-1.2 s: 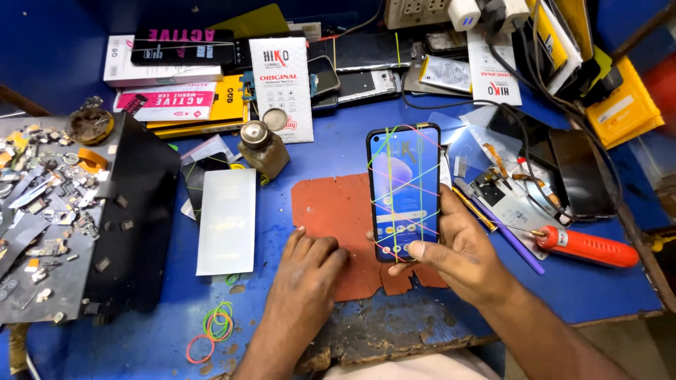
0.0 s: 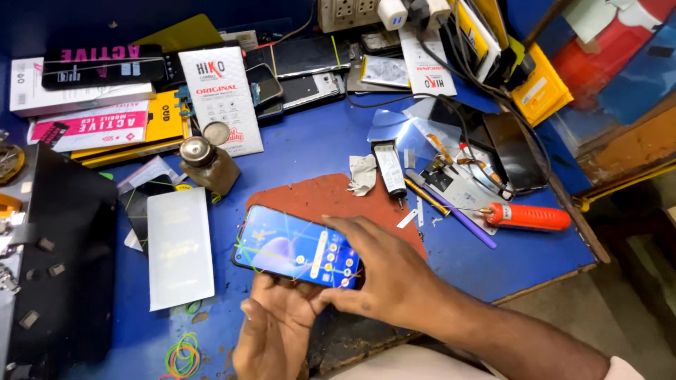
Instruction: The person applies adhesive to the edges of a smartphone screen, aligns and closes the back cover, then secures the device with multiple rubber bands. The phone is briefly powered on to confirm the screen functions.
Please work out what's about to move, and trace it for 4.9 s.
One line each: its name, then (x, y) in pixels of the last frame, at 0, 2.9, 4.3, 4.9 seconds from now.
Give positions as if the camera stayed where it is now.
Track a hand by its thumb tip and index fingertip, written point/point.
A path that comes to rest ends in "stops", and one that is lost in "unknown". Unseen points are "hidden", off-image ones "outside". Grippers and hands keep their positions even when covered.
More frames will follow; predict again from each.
adhesive tube with black nozzle: (389, 169) (389, 169) (361, 255) (361, 256)
small black adhesive cap: hidden (280, 246) (300, 265) (301, 264)
left hand: (246, 306)/(287, 238) (266, 281)/(266, 242) (299, 272)/(302, 261) (301, 272)/(304, 261)
right hand: (327, 300)/(326, 216) (385, 124)/(345, 119) (333, 284)/(325, 242) (332, 287)/(323, 244)

